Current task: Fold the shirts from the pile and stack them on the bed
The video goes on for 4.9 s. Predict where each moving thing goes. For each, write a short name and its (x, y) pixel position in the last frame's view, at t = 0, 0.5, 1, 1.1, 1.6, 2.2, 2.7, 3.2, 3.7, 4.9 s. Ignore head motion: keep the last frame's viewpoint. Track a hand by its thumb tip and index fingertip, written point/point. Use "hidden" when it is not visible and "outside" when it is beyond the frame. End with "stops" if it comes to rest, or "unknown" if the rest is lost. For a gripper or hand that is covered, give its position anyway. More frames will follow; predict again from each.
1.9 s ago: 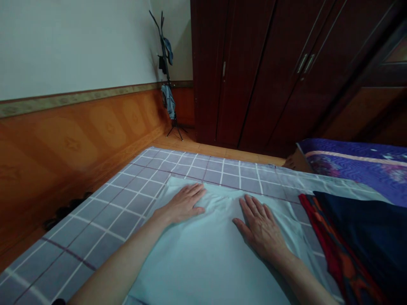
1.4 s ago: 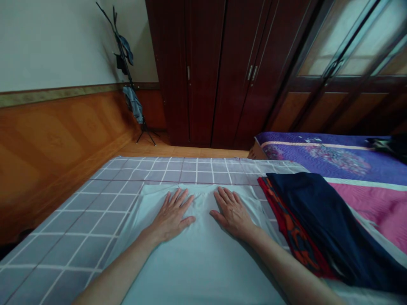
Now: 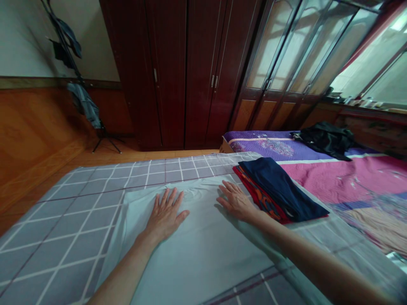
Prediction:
left hand: (186, 211)/(182, 194) (185, 211)/(182, 194) (185, 211)/(182, 194) (185, 211)/(182, 194) (185, 211)/(181, 194) (185, 209)/(188, 199) (189, 214)/(184, 195) (190, 214)/(184, 194) (192, 215)/(191, 198) (157, 254)/(158, 222)
right hand: (218, 200)/(218, 190) (216, 195)/(217, 183) (246, 191)/(243, 191) (248, 195)/(246, 197) (241, 192)/(242, 193) (203, 226)/(202, 207) (208, 219)/(208, 200) (215, 232)/(212, 209) (214, 246)/(210, 218) unknown

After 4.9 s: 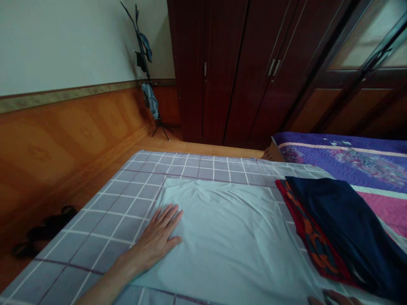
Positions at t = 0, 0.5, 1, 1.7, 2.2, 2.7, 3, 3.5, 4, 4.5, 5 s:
light blue shirt: (223, 237) (223, 237) (217, 231) (217, 228) (195, 226) (182, 232) (178, 229) (179, 230) (190, 240) (207, 266) (206, 245)
left hand: (180, 238)/(185, 212) (232, 302)/(235, 253) (307, 289)/(309, 256) (293, 277)/(302, 264) (224, 247)/(234, 231) unknown

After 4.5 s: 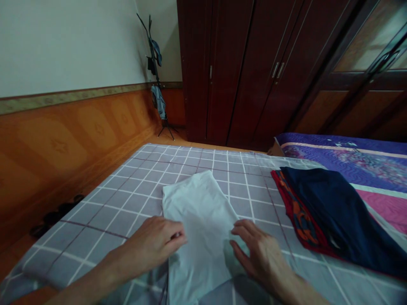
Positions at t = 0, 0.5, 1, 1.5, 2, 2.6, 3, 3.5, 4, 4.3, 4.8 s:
light blue shirt: (202, 230) (203, 220) (203, 220) (203, 220) (199, 221) (201, 226) (201, 226) (201, 226) (201, 226) (201, 226) (204, 225)
left hand: (187, 238)/(182, 250) (228, 210)/(231, 204) (220, 195)/(223, 189) (211, 179)/(218, 177) (209, 175)/(211, 174) (223, 199)/(222, 182) (223, 198)/(221, 179) (205, 192)/(206, 177) (191, 200)/(191, 184) (190, 299)/(184, 273) (177, 272)/(177, 281)
right hand: (236, 243)/(232, 239) (210, 261)/(202, 247) (211, 254)/(202, 245) (215, 261)/(208, 240) (221, 253)/(215, 221) (219, 253)/(216, 220) (219, 250)/(217, 219) (218, 250)/(217, 218) (219, 247)/(219, 216) (223, 241)/(222, 214) (224, 271)/(216, 268)

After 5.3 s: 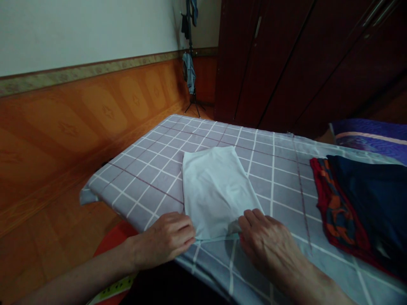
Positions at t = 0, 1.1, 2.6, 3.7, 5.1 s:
left hand: (194, 238)/(192, 240) (186, 231)/(189, 240) (220, 205)/(227, 187) (236, 183)/(243, 171) (204, 160)/(199, 159)
right hand: (252, 230)/(244, 235) (271, 219)/(261, 221) (213, 238)/(214, 204) (222, 221)/(232, 193) (246, 194)/(251, 185)

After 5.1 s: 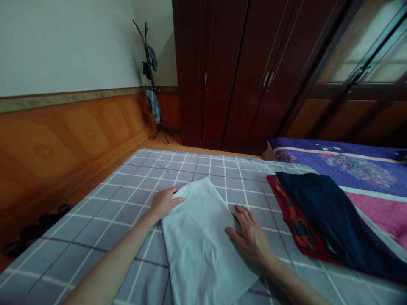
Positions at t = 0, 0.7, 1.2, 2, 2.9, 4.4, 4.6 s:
light blue shirt: (202, 237) (202, 236) (209, 231) (325, 226) (335, 223) (344, 216) (361, 217)
left hand: (182, 198)/(176, 197) (202, 187)/(197, 185) unknown
right hand: (229, 227)/(231, 215) (248, 248)/(251, 249) (253, 258)/(249, 253) outside/(386, 285) outside (365, 257)/(376, 283) (372, 247)/(374, 259)

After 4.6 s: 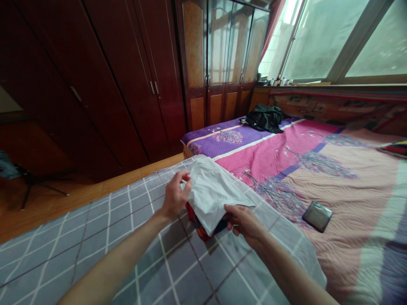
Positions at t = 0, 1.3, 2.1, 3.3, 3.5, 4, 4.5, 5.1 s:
left hand: (188, 183)/(189, 176) (213, 235)/(219, 223) (214, 209)/(207, 189) (214, 206)/(207, 188) (205, 190)/(202, 177) (201, 181)/(195, 171) (201, 180)/(194, 171) (216, 199)/(208, 182)
right hand: (224, 205)/(226, 214) (245, 201)/(250, 206) (207, 190)/(209, 180) (188, 170)/(192, 162) (196, 168)/(197, 159) (207, 168)/(211, 164) (211, 170)/(214, 166) (217, 185)/(220, 175)

